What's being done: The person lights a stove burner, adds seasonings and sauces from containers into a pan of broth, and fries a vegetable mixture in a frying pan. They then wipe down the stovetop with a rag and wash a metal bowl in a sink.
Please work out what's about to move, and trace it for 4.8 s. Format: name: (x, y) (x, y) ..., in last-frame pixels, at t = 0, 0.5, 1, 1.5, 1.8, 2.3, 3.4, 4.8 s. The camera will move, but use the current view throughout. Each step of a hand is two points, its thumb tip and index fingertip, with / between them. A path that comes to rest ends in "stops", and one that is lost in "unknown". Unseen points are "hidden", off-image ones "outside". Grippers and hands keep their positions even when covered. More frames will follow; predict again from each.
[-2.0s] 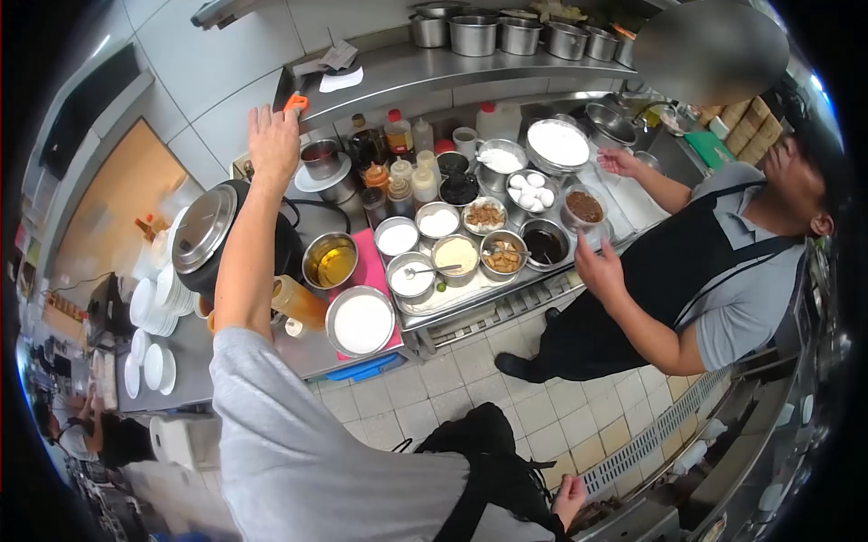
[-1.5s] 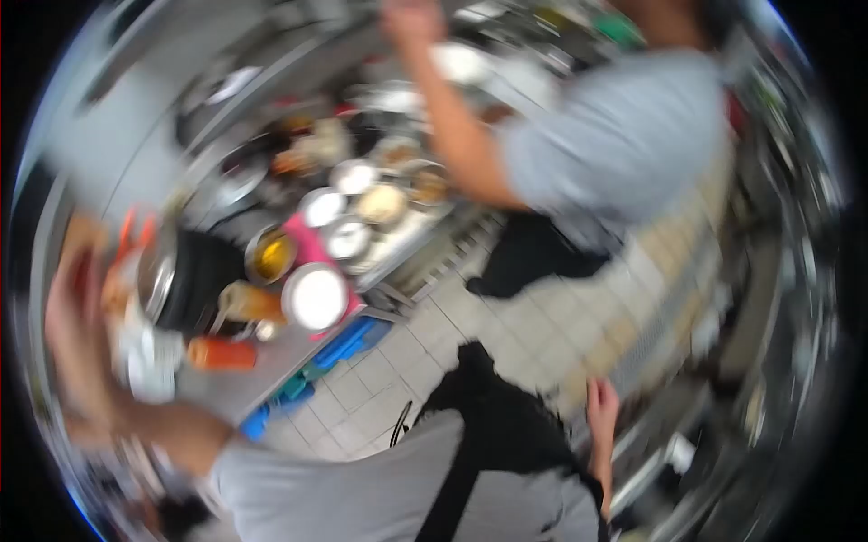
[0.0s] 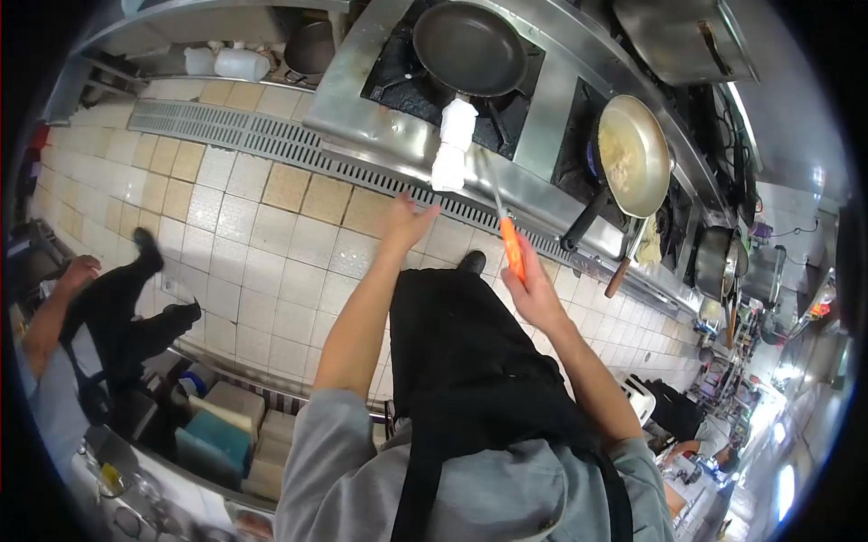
orange long-nosed gas lighter: (506, 228) (490, 171) (500, 152) (498, 149) (498, 149) (511, 183) (508, 278) (501, 453)
left hand: (435, 207)/(408, 193) (460, 178)/(437, 176) (450, 186)/(442, 184) (450, 187)/(442, 187) (447, 189)/(440, 187) (453, 183)/(438, 177) (448, 186)/(438, 181) (544, 436)/(502, 421)
right hand: (506, 271)/(523, 233) (491, 206)/(494, 169) (504, 188)/(502, 153) (500, 182)/(497, 152) (497, 186)/(498, 153) (502, 228)/(512, 189) (514, 322)/(513, 287) (536, 435)/(516, 432)

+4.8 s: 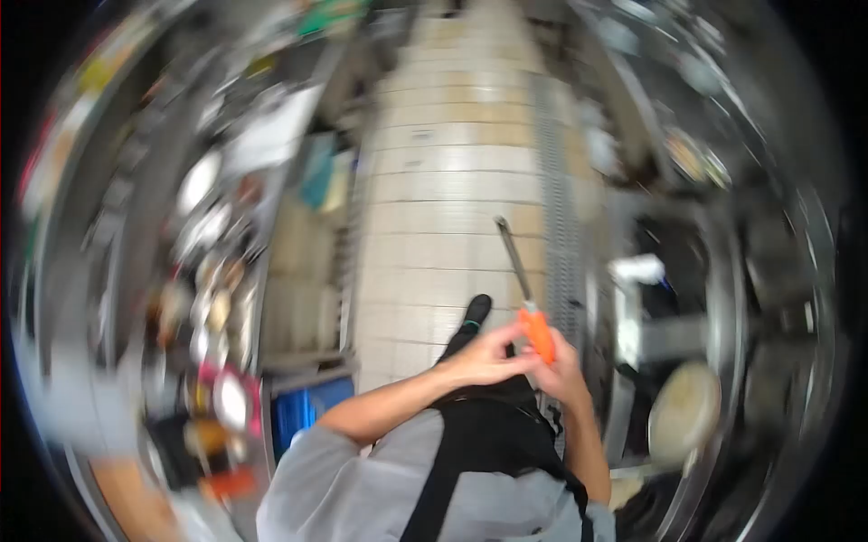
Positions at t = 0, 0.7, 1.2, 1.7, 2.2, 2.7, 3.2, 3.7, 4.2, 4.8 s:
orange long-nosed gas lighter: (529, 309) (90, 363) hidden hidden hidden hidden hidden hidden hidden hidden
left hand: (535, 356)/(539, 315) (102, 370)/(91, 369) (105, 356)/(102, 348) unknown
right hand: (529, 353)/(530, 332) (446, 346)/(451, 334) (382, 336)/(385, 322) unknown

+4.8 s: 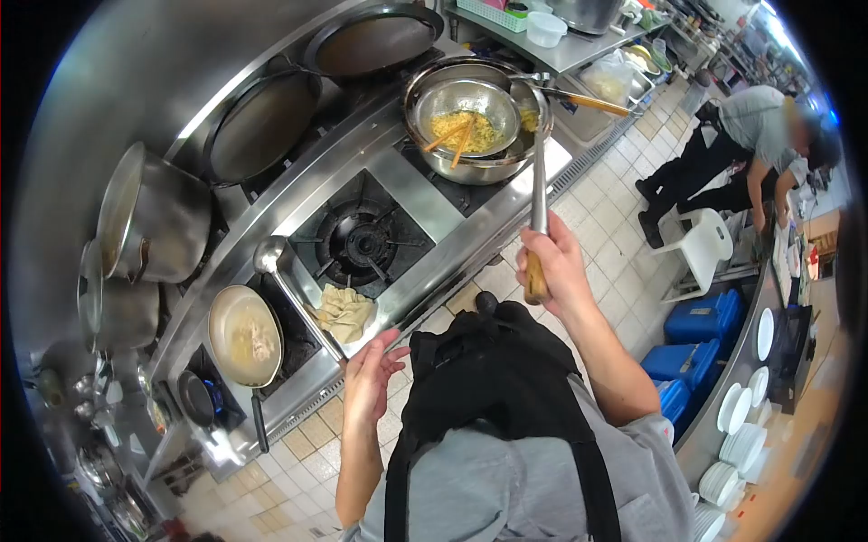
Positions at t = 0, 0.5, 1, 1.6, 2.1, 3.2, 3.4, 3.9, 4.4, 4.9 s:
steel ladle with light wooden handle: (538, 190) (542, 189) (541, 167) (574, 163) (517, 161) (403, 81) (391, 70) (380, 67) (380, 54) (388, 41)
left hand: (374, 340)/(390, 332) (409, 241)/(395, 224) (453, 156)/(436, 139) (451, 161)/(449, 156) (456, 164)/(450, 157) (331, 503)/(338, 499) (395, 505)/(399, 506) (423, 484)/(417, 484) (421, 480)/(416, 481) (426, 473)/(421, 476)
right hand: (527, 236)/(526, 222) (557, 278)/(568, 239) (566, 275)/(575, 237) (582, 274)/(595, 238) (559, 272)/(561, 232) (421, 104)/(423, 106) (405, 91)/(407, 92) (390, 84)/(394, 87) (387, 57)/(389, 60) (404, 36)/(397, 41)

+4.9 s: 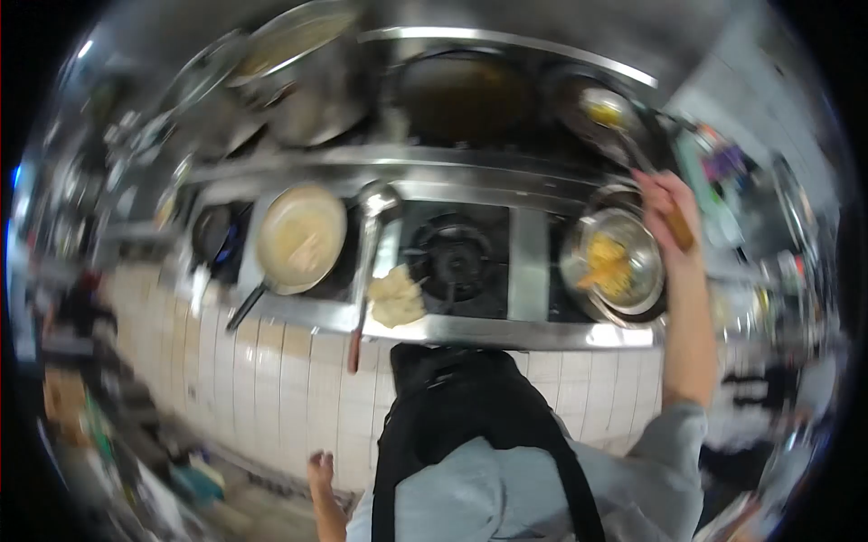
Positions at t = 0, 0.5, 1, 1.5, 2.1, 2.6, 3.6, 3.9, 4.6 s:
steel ladle with light wooden handle: (643, 167) (592, 148) (300, 206) (262, 234) (273, 228) (274, 238) (264, 244) (263, 240) (300, 270)
left hand: (330, 456)/(323, 453) (325, 452)/(319, 454) (240, 350)/(234, 351) (239, 314)/(227, 310) (239, 308)/(234, 305) (241, 307)/(237, 305) (186, 302)/(193, 298) (191, 304)/(195, 301) (208, 389)/(218, 393)
right hand: (657, 177)/(648, 173) (609, 203)/(569, 189) (207, 258)/(211, 258) (199, 280)/(203, 274) (199, 276)/(207, 262) (196, 282)/(201, 271) (206, 286)/(208, 270) (210, 285)/(211, 262) (251, 308)/(254, 287)

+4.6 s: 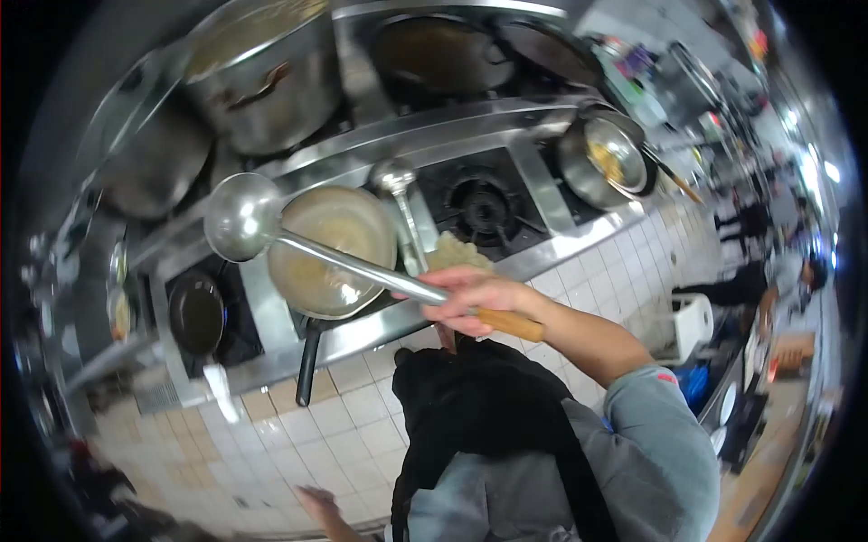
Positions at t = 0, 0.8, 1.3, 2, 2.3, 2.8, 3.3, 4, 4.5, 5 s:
black frying pan with white-wrapped handle: (197, 314) (197, 314) (197, 314) (197, 314) (197, 314) (197, 314) (197, 314) (175, 298) (183, 316) (184, 323)
steel ladle with light wooden handle: (376, 274) (625, 202) (548, 173) (529, 140) (530, 152) stops
left hand: (296, 487)/(306, 484) (350, 457)/(346, 460) (390, 502)/(388, 505) (484, 529)/(486, 533) (401, 533)/(402, 533) (231, 435)/(218, 432) (229, 395)/(217, 392) (179, 384)/(175, 377) (196, 397)/(191, 390) (199, 400)/(189, 385)
right hand: (437, 313)/(401, 296) (639, 252)/(650, 223) (572, 219)/(579, 187) (537, 186)/(548, 161) (523, 224)/(524, 203) (358, 380)/(346, 371) (373, 361)/(367, 346) (273, 418)/(268, 406) (299, 428)/(294, 415) (307, 437)/(304, 425)

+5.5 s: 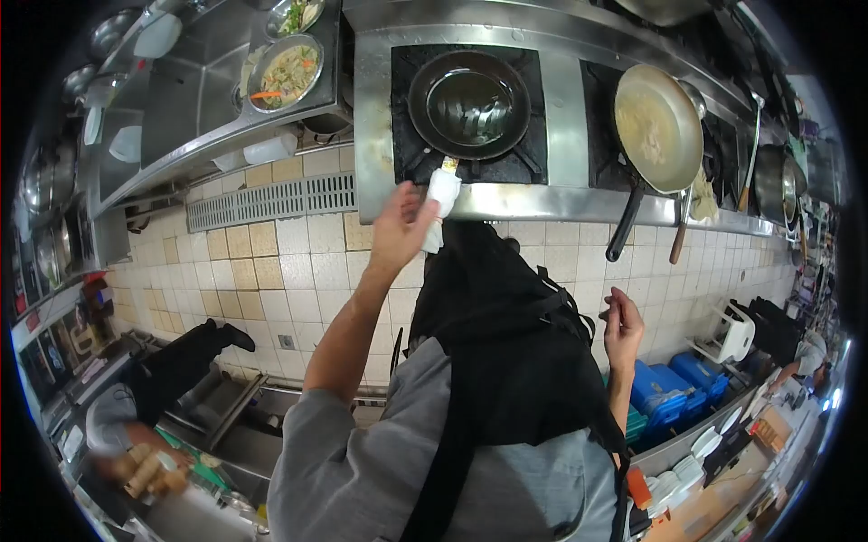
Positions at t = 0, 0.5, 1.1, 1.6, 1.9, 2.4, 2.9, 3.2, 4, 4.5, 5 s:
metal bowl of vegetable mixture: (285, 75) (283, 74) (358, 70) (440, 105) (441, 103) (434, 95) (426, 79) (434, 53) (427, 59) (420, 81) (326, 82)
left hand: (428, 203)/(408, 186) (273, 102)/(277, 107) (324, 99)/(326, 91) (400, 125)/(403, 99) (403, 125)/(402, 97) (402, 116)/(399, 91) (396, 102)/(396, 84) (393, 73)/(399, 53) (387, 84)/(390, 63) (376, 109)/(380, 80) (301, 118)/(298, 97)
right hand: (614, 304)/(613, 291) (621, 302)/(620, 285) (550, 172)/(544, 143) (423, 121)/(414, 68) (438, 111)/(414, 80) (420, 89)/(413, 63) (449, 61)/(447, 49) (433, 73)/(435, 39) (423, 72)/(406, 50) (401, 79)/(390, 48) (411, 51)/(405, 17)

